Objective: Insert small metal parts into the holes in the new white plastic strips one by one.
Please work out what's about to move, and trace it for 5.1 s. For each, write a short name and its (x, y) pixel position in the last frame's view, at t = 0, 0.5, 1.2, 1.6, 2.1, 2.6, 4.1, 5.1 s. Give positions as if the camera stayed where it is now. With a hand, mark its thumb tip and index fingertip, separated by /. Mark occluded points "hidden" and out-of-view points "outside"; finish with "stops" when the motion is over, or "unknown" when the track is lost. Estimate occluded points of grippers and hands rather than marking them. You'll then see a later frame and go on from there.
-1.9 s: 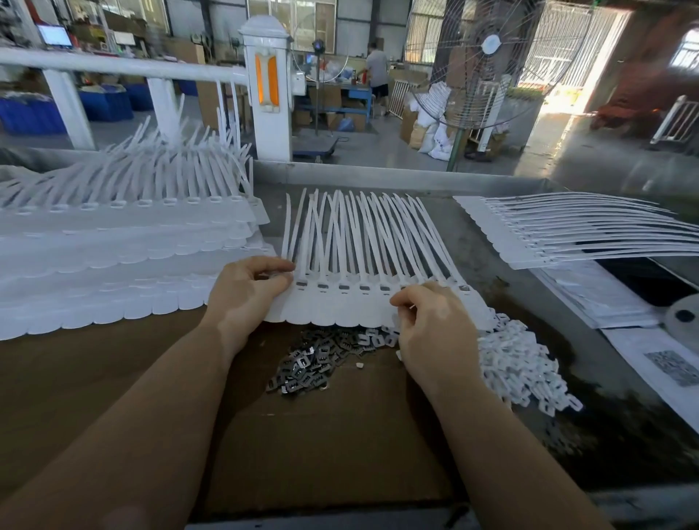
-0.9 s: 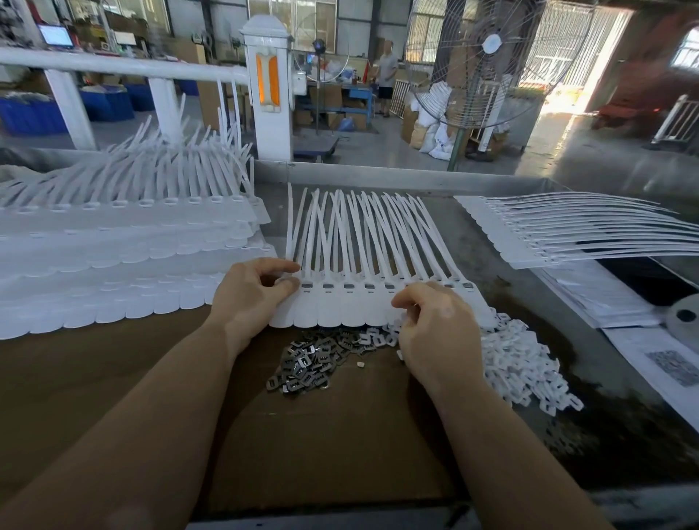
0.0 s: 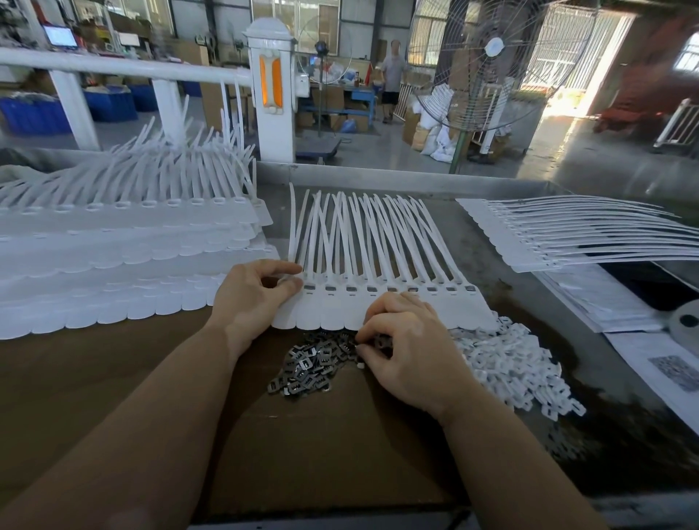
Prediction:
small metal clip: hidden (360, 319) (369, 299) (364, 301) (306, 269) (290, 276) (293, 296) (289, 292)
left hand: (303, 274)/(305, 265) (305, 277)/(305, 262) (333, 279)/(337, 276) (367, 302)/(365, 299) (305, 262)/(306, 268) (288, 276)/(291, 280) (292, 290)/(291, 288) (388, 336)/(394, 332)
right hand: (354, 344)/(355, 340) (369, 311)/(365, 316) (375, 304)/(369, 299) (368, 300)/(366, 294) (377, 306)/(372, 303) (381, 312)/(372, 307) (389, 307)/(382, 299) (389, 305)/(379, 297)

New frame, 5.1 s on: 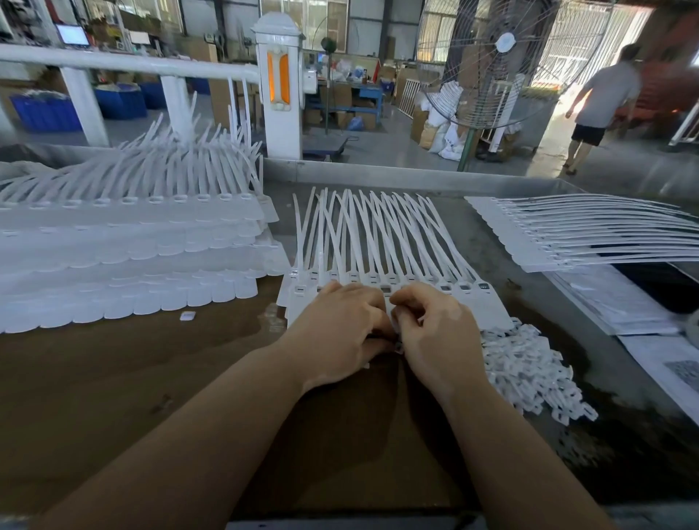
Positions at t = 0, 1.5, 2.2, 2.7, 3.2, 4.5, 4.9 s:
left hand: (400, 335)/(406, 331) (322, 277)/(324, 278) (322, 279)/(328, 279) (305, 278)/(329, 280) (303, 281)/(324, 286) (418, 338)/(416, 334) (357, 274)/(361, 275)
right hand: (401, 304)/(390, 296) (399, 304)/(390, 297) (398, 303)/(389, 297) (400, 303)/(390, 297) (400, 302)/(391, 295) (418, 292)/(406, 282) (405, 298)/(394, 289)

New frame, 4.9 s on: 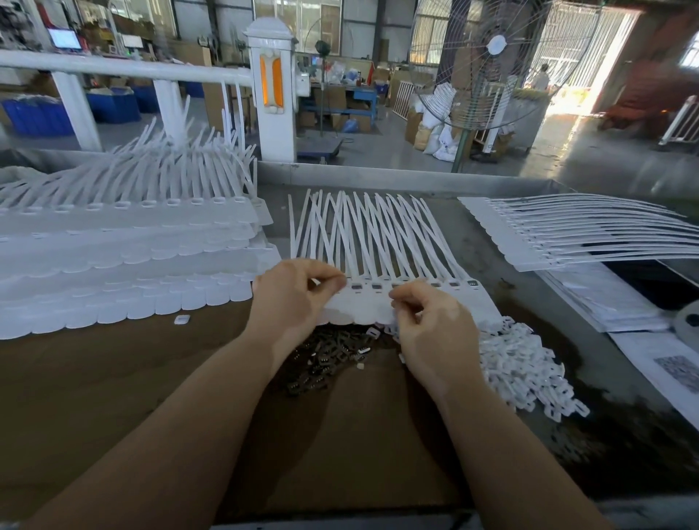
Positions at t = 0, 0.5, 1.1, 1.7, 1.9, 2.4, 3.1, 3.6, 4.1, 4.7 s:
small metal clip: (346, 280) (337, 284) (335, 287) (334, 286) (334, 286) (334, 286) (333, 287) hidden hidden hidden
small metal clip: hidden hidden hidden hidden hidden hidden hidden (367, 284) (352, 274) (358, 283)
left hand: (350, 276)/(354, 277) (338, 273)/(337, 279) (339, 278)/(336, 280) (336, 279)/(334, 278) (369, 285)/(373, 284) (406, 328)/(419, 325) (395, 328)/(408, 320) (360, 282)/(371, 275) (342, 272)/(354, 269) (355, 275)/(367, 278)
right hand: (398, 299)/(387, 290) (397, 312)/(385, 311) (394, 312)/(383, 313) (398, 301)/(386, 296) (414, 291)/(399, 278) (423, 295)/(406, 284) (421, 297)/(402, 287) (417, 297)/(401, 289) (407, 300)/(397, 294) (405, 301)/(395, 295)

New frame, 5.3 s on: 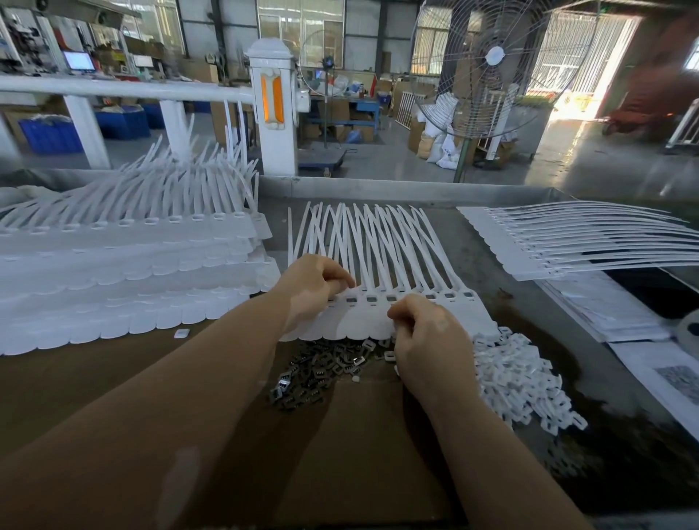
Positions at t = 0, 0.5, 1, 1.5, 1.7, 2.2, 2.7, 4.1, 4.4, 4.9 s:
small metal clip: hidden hidden hidden hidden hidden hidden hidden (390, 357) (382, 337) (368, 309)
left hand: (345, 278)/(356, 283) (345, 276)/(355, 282) (352, 285)/(354, 288) (351, 288)/(353, 290) (354, 290)/(355, 292) (354, 292)/(353, 293) (354, 295)/(353, 292) (398, 336)/(403, 335) (402, 339)/(403, 338) (402, 330)/(403, 333)
right hand: (401, 313)/(390, 309) (403, 316)/(391, 312) (403, 316)/(390, 313) (404, 315)/(391, 311) (403, 316)/(390, 312) (403, 317)/(390, 314) (403, 317)/(390, 314) (418, 299)/(401, 294) stops

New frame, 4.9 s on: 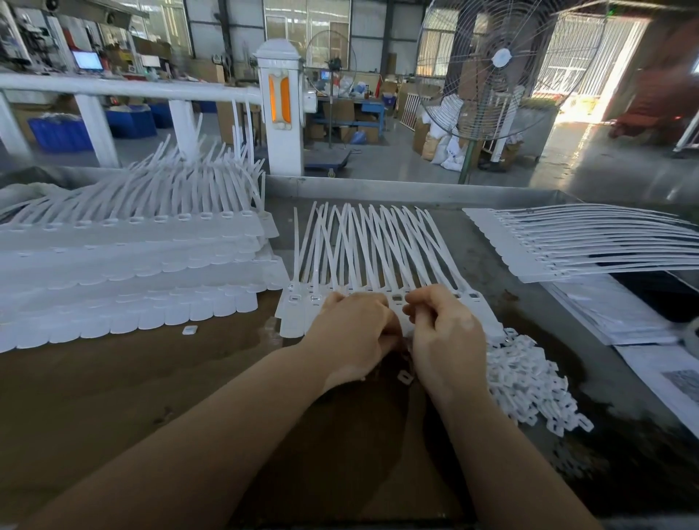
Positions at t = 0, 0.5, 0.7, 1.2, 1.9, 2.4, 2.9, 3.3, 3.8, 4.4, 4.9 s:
small metal clip: (374, 308) (363, 283) (367, 290) (376, 293) (376, 298) (368, 297) stops
small metal clip: hidden hidden hidden hidden hidden hidden (375, 344) (375, 344) (375, 351) (381, 324) (380, 313)
left hand: (408, 329)/(408, 332) (365, 278)/(366, 282) (369, 283)/(372, 285) (380, 281)/(379, 283) (382, 291)/(374, 280) (345, 269)/(352, 269) (337, 285)/(342, 285) (353, 313)/(366, 319) (351, 318)/(365, 322) (358, 317)/(371, 318) (380, 312)/(387, 306)
right hand: (422, 302)/(405, 296) (409, 313)/(394, 306) (408, 313)/(392, 306) (406, 312)/(394, 308) (405, 313)/(392, 310) (424, 314)/(404, 292) (410, 324)/(392, 321) (404, 336)/(379, 343) (390, 344)/(376, 349) (383, 329)/(380, 322) (382, 317)/(382, 313)

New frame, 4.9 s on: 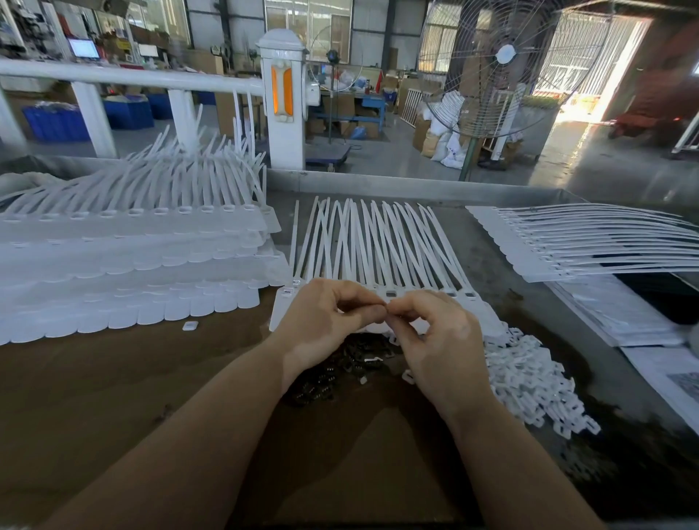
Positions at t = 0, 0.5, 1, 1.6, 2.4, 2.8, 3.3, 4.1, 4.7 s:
small metal clip: (386, 310) (374, 294) (391, 289) (391, 291) (391, 294) (391, 295) (391, 295) hidden hidden
small metal clip: (407, 376) (407, 376) (407, 376) (407, 376) (407, 376) (416, 374) (378, 290) (413, 293) (404, 301)
left hand: (386, 309)/(393, 304) (370, 294)/(382, 288) (392, 283)/(396, 283) (391, 288)/(382, 278) (413, 330)/(419, 331) (425, 365)/(425, 362) (383, 284)/(389, 285) (413, 288)/(416, 290) (405, 296)/(411, 294)
right hand: (388, 315)/(388, 311) (406, 316)/(399, 306) (409, 321)/(399, 316) (408, 320)/(400, 316) (431, 310)/(412, 296) (433, 309)/(412, 297) (435, 320)/(417, 314) (435, 317)/(417, 317) (436, 315)/(419, 311)

